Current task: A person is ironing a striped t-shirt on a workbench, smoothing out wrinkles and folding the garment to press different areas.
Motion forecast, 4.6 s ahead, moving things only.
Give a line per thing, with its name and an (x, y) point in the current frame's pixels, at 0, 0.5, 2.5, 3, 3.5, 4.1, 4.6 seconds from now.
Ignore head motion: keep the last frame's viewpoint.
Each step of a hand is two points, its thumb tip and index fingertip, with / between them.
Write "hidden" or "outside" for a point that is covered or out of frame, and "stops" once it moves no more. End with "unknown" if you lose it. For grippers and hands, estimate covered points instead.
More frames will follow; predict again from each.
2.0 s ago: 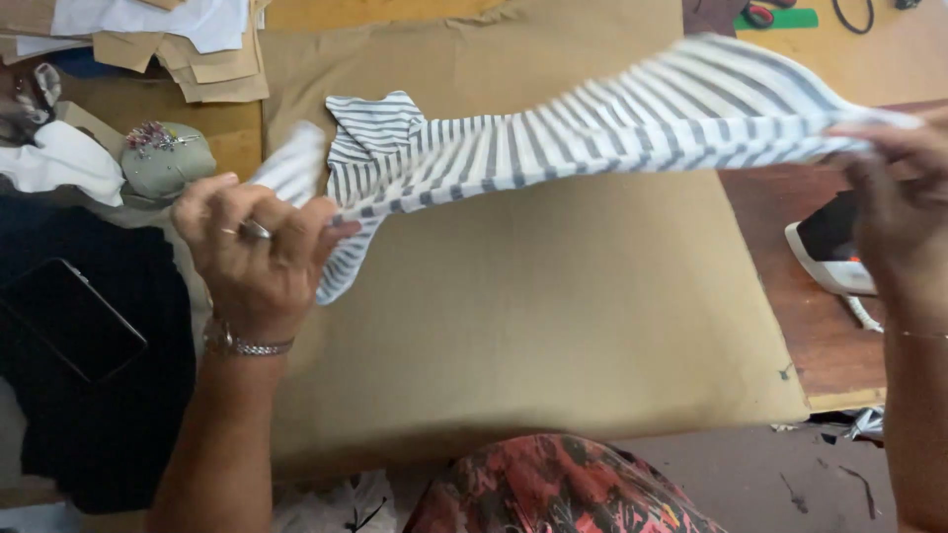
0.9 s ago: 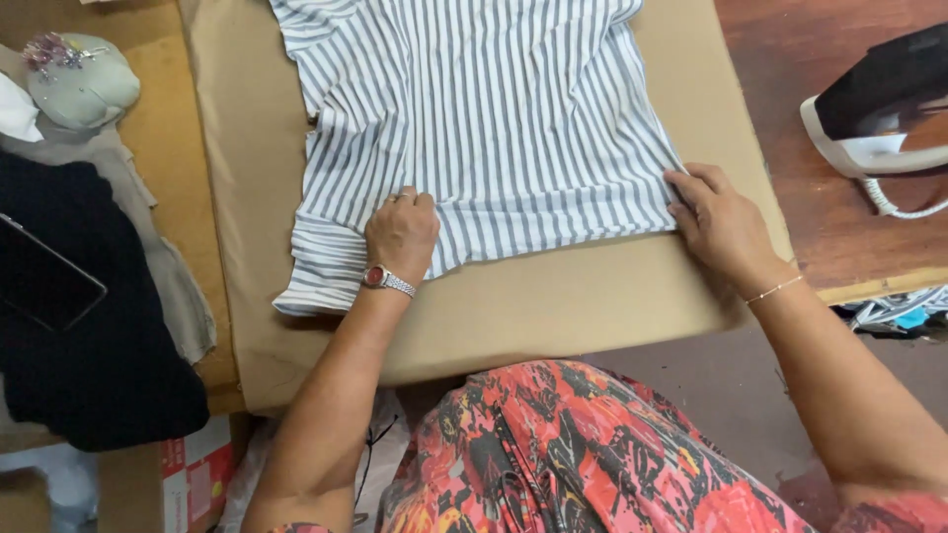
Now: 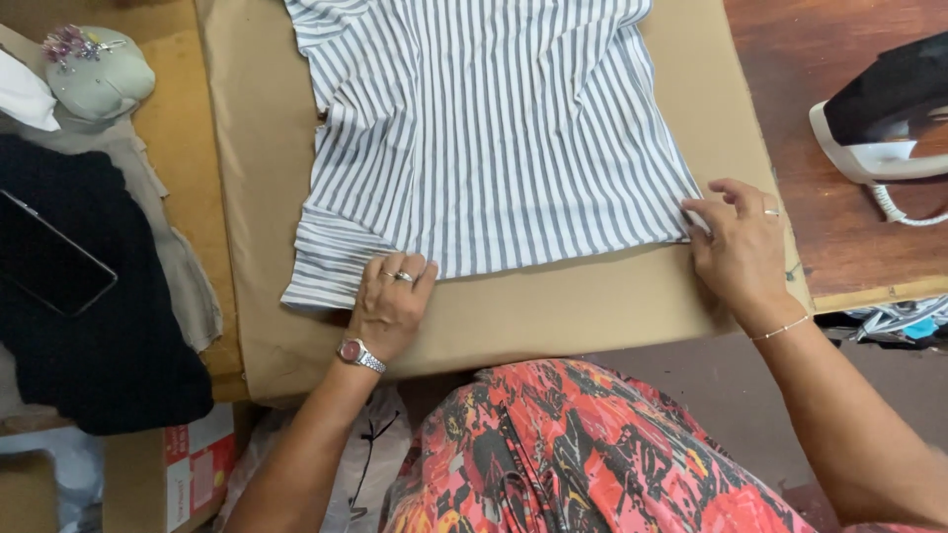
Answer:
purple and white steam iron: (892, 116) (892, 116) (892, 289) (826, 255) (751, 254) (633, 253) (673, 239)
left hand: (429, 278)/(438, 269) (545, 316)/(537, 259) (391, 314)/(394, 311) (389, 313)/(388, 311) (385, 316)/(386, 314) (408, 274)/(416, 272) (382, 273)/(398, 276)
right hand: (693, 230)/(683, 209) (677, 261)/(676, 239) (922, 275)/outside (849, 247)/(863, 255) unknown

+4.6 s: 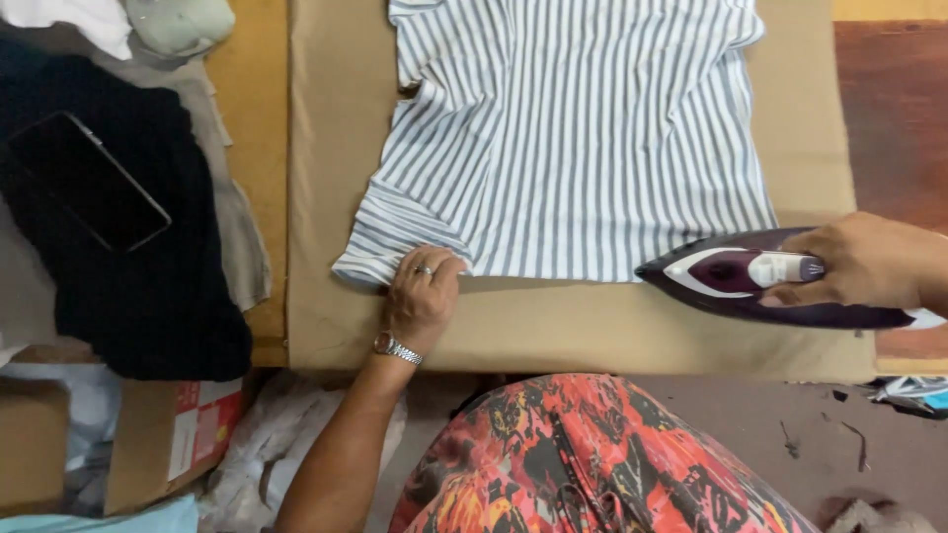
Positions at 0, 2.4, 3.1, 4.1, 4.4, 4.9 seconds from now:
grey and white striped t-shirt: (570, 133) (595, 114) (599, 108) outside (554, 276) (554, 277)
purple and white steam iron: (770, 277) outside outside stops
left hand: (446, 262)/(462, 267) (502, 215)/(499, 224) (469, 231)/(483, 219) (275, 433)/(225, 390) (521, 84)/(481, 83) (506, 118)/(483, 118)
right hand: (769, 303)/(809, 287) outside (735, 272)/(744, 245) (910, 521)/(901, 508) (808, 293)/(805, 302) outside

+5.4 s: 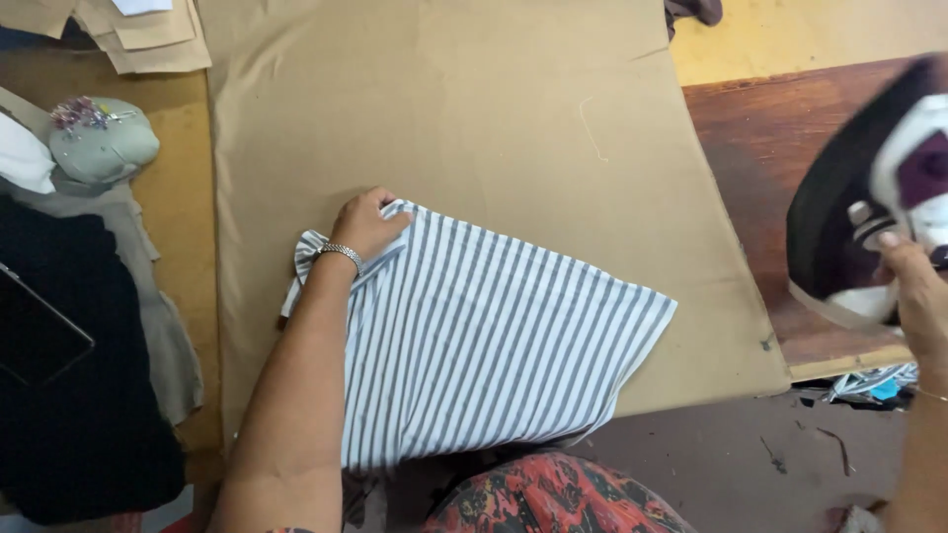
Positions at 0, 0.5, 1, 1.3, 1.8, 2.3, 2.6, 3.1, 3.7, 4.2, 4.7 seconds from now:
grey and white striped t-shirt: (481, 348) (456, 352) (457, 355) (467, 354) (468, 351) (475, 345) (483, 347) (484, 348) (468, 357) outside (438, 300)
purple and white steam iron: (881, 200) (590, 328) (578, 298) (487, 255) (479, 247) (705, 343) (938, 247) (904, 194) (870, 218) stops
left hand: (409, 216)/(399, 210) (408, 213)/(402, 211) (402, 207)/(401, 210) (399, 206)/(396, 205) (392, 205)/(391, 204) (383, 203)/(388, 204) (384, 204)/(388, 204) (391, 206)/(389, 205) (386, 292)/(360, 292) outside (65, 153)/outside
right hand: (877, 243)/(863, 266) (574, 314)/(614, 299) (557, 286)/(598, 265) (464, 244)/(501, 221) (446, 238)/(484, 214) (677, 310)/(732, 314) (909, 246)/(904, 257) outside/(926, 231) (728, 325)/(756, 296) outside (655, 96)/(806, 62)

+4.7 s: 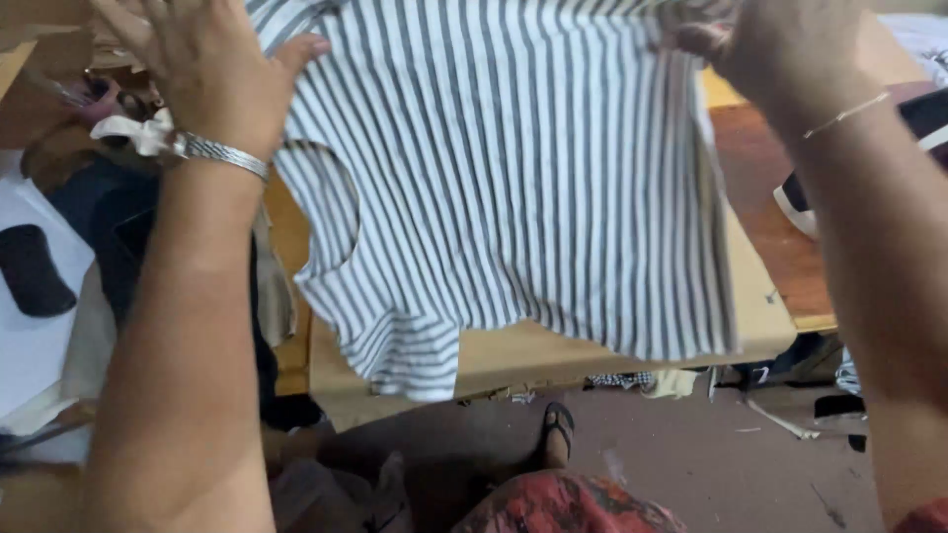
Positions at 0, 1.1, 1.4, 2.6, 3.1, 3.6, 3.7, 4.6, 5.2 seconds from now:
grey and white striped t-shirt: (511, 178) (517, 193) (505, 224) (531, 345) (524, 167) (507, 172) (502, 171) (514, 226) (522, 212)
left hand: (335, 50)/outside (387, 284)/(398, 291) (395, 336)/(403, 334) (275, 256)/(262, 234) (372, 75)/(367, 53) (472, 305)/(449, 271) (457, 311)/(449, 275) (433, 373)/(434, 345) (541, 319)/(545, 318)
right hand: (651, 53)/(742, 24) (691, 252)/(710, 244) (675, 294)/(690, 282) unknown

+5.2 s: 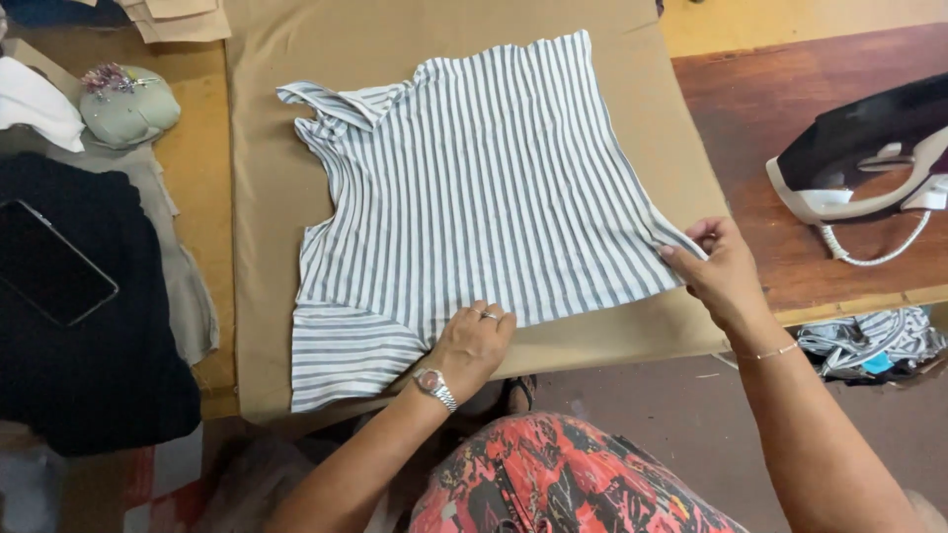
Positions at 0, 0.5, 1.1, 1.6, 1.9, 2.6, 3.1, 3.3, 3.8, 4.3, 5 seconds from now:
left hand: (499, 330)/(503, 329) (572, 327)/(589, 295) (578, 323)/(597, 290) (430, 153)/(426, 126) (389, 91)/(389, 72) (454, 123)/(439, 81) (265, 113)/(263, 119) (310, 127)/(290, 134) (278, 117)/(277, 125) (305, 126)/(289, 108) (295, 273)/(290, 292)
right hand: (664, 249)/(693, 236) (627, 249)/(653, 219) (655, 234)/(671, 216) (546, 144)/(569, 106) (584, 56)/(606, 45) (490, 133)/(482, 72) (570, 34)/(595, 29) (427, 54)/(423, 23) (358, 151)/(357, 104) (576, 57)/(616, 41) (563, 220)/(581, 174)

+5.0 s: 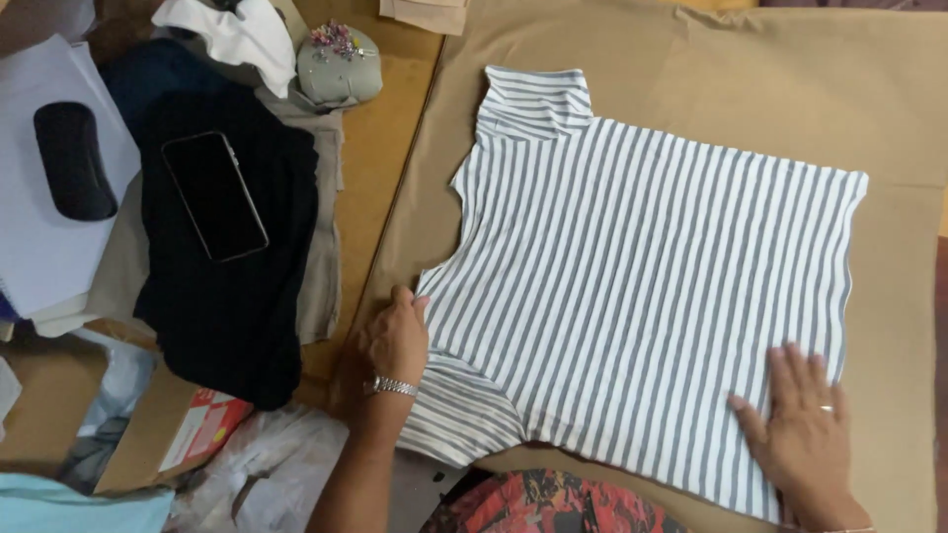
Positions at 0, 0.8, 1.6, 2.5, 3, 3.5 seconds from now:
grey and white striped t-shirt: (637, 303) (640, 296) (627, 292) (617, 293) (617, 287) (629, 273)
left hand: (424, 296)/(411, 310) (594, 359)/(597, 335) (790, 409)/(814, 357) (812, 350)/(819, 269) (834, 329)/(839, 238) (834, 365)/(829, 298)
right hand: (735, 392)/(777, 345) (810, 397)/(835, 411) (808, 385)/(851, 369) (818, 299)/(844, 295) (839, 243)/(868, 227) (817, 437)/(838, 420)

